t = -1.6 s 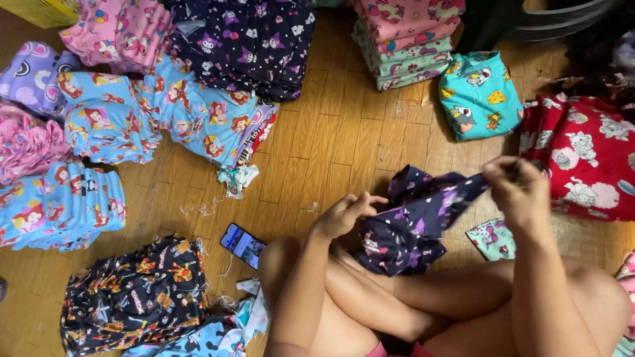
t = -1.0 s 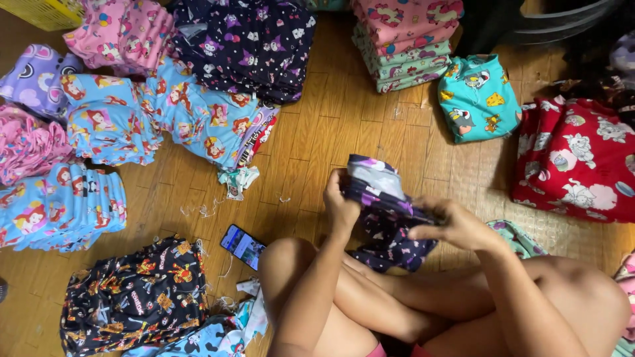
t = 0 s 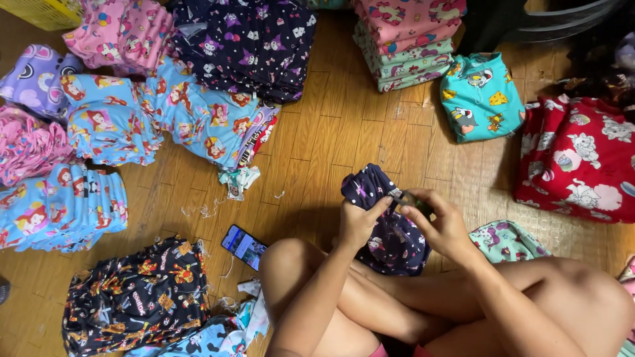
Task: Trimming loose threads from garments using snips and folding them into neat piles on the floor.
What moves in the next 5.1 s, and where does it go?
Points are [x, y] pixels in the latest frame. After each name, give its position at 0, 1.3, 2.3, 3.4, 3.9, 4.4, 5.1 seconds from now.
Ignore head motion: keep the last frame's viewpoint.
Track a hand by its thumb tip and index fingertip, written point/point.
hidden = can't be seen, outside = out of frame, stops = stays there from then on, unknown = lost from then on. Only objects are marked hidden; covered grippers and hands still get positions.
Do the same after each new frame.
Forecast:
navy cartoon-print shirt: [387, 223] [376, 174] [390, 178] [341, 170] [407, 163] [355, 162] [364, 179]
green thread snips: [415, 204] [467, 204] stops
left hand: [393, 202]/[382, 190] [343, 199]/[343, 196] [282, 171]/[280, 171] [227, 165]/[229, 158] [218, 114]/[219, 106] [205, 204]/[209, 186] [310, 177]/[316, 158]
right hand: [400, 211]/[405, 193] [425, 213]/[439, 214] [506, 143]/[500, 131] [497, 92]/[499, 90] [634, 18]/[591, 25] [555, 160]/[549, 158] [433, 208]/[433, 190]

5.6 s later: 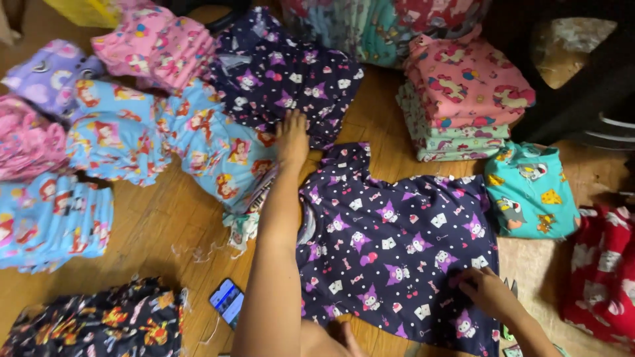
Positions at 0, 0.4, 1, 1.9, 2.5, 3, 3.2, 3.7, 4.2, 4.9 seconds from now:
navy cartoon-print shorts: [293, 84] [286, 90] [363, 163] outside [520, 296] [408, 238] [408, 238] [408, 238] hidden hidden
left hand: [307, 136]/[302, 117] [293, 115]/[293, 112] [392, 96]/[405, 91] [388, 319]/[374, 278] [364, 263]/[379, 219] [311, 272]/[292, 265] [298, 294]/[292, 290] [285, 298]/[275, 277] [343, 261]/[346, 240] [313, 202]/[320, 179]
right hand: [462, 288]/[457, 283] [465, 283]/[460, 280] [447, 247]/[476, 191] outside outside [481, 314]/[501, 320] [475, 324]/[487, 326] [497, 341]/[508, 328] [458, 279]/[468, 261] [457, 226]/[453, 202]

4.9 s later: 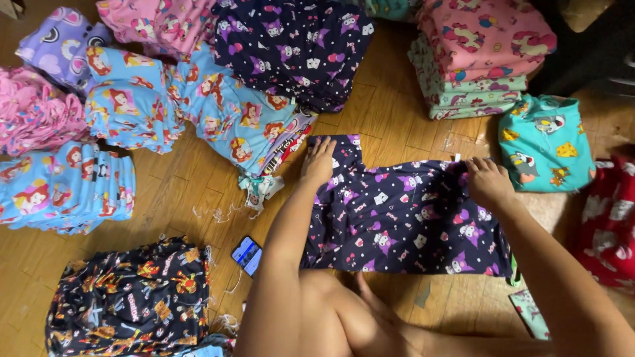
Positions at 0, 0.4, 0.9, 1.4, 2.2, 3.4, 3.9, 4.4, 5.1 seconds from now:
navy cartoon-print shirt: [402, 216] [403, 212] [408, 229] [410, 221] [353, 219] [373, 198] [383, 197] stops
left hand: [328, 166]/[334, 143] [312, 148]/[314, 140] [325, 237]/[325, 231] [349, 231]/[351, 211] [329, 210]/[326, 217] [338, 199]/[331, 195] [367, 163]/[358, 155] [356, 177]/[350, 175] [346, 148]/[341, 152]
right hand: [470, 186]/[468, 162] [486, 168]/[485, 160] [491, 218]/[507, 222] [494, 202]/[504, 206] [383, 228]/[401, 212] [389, 234]/[393, 224] [418, 198]/[418, 201] [411, 190]/[411, 191] [373, 216]/[380, 193]

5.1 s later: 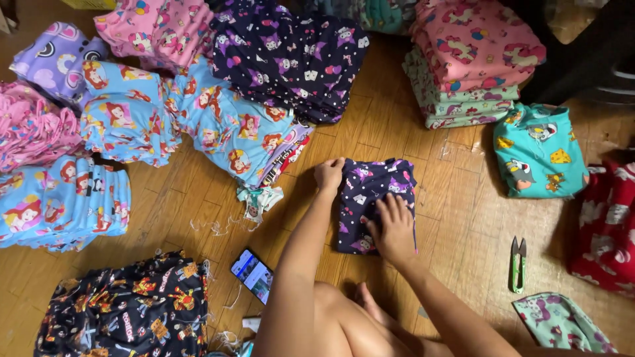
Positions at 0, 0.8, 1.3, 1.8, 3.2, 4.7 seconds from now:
navy cartoon-print shirt: [377, 205] [376, 207] [380, 211] [375, 212] [386, 165] [378, 126]
green thread snips: [517, 265] [516, 256] [411, 184] hidden [510, 234] [510, 234]
left hand: [342, 158]/[337, 162] [338, 153]/[338, 168] [346, 154]/[341, 154] [349, 156]/[344, 153] [357, 196]/[342, 174] [353, 207]/[330, 177]
right hand: [371, 225]/[378, 203] [512, 260]/[531, 266] [411, 192]/[416, 184] [351, 169]/[355, 171] [384, 184]/[391, 162] outside

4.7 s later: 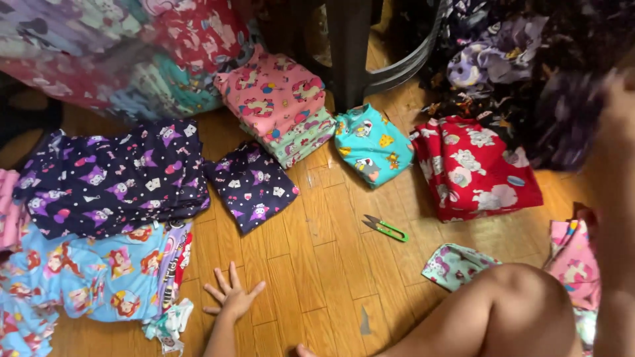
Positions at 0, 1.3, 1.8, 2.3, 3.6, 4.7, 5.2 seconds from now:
green thread snips: [385, 228] [387, 219] [378, 296] [386, 291] [346, 288] hidden hidden
navy cartoon-print shirt: [568, 121] [342, 291] [349, 338] [353, 332] [329, 332] [347, 340] [346, 309]
left hand: [263, 280]/[230, 264] [335, 306]/[332, 306] [337, 289]/[331, 275] [344, 332]/[341, 309] [325, 291]/[313, 285] [330, 349]/[313, 356] outside
right hand: [604, 87]/[593, 95] [389, 229]/[393, 219] [371, 290]/[358, 269] [380, 284]/[376, 279] [347, 285]/[346, 263] [417, 216]/[410, 217] [426, 215]/[418, 215]

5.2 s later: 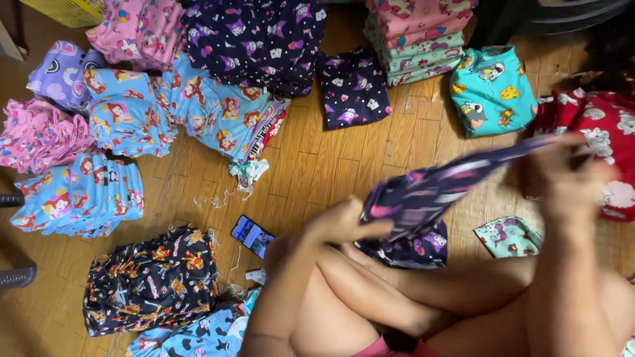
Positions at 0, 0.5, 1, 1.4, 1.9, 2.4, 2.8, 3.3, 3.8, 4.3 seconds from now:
green thread snips: hidden hidden hidden [431, 202] [447, 203] [464, 204] [478, 204] [432, 205] [442, 199] [444, 205]
navy cartoon-print shirt: [422, 203] [420, 233] [417, 225] [418, 225] [419, 226] [421, 223] [416, 229] [401, 225] [395, 214] [406, 218]
left hand: [384, 228]/[359, 233] [394, 198]/[391, 227] [389, 195]/[386, 197] [393, 194]/[390, 197] [399, 198]/[396, 201] [395, 214]/[395, 204] [388, 201]/[390, 193] [382, 204]/[393, 189] [409, 202]/[396, 182] [419, 197]/[407, 173]
right hand: [550, 159]/[541, 156] [433, 219]/[435, 206] [440, 187]/[439, 166] [423, 207]/[424, 195] [428, 203]/[431, 193] [457, 212]/[460, 203] [456, 211]/[451, 208] [416, 213]/[411, 204] [429, 202]/[431, 178] [423, 207]/[430, 191]

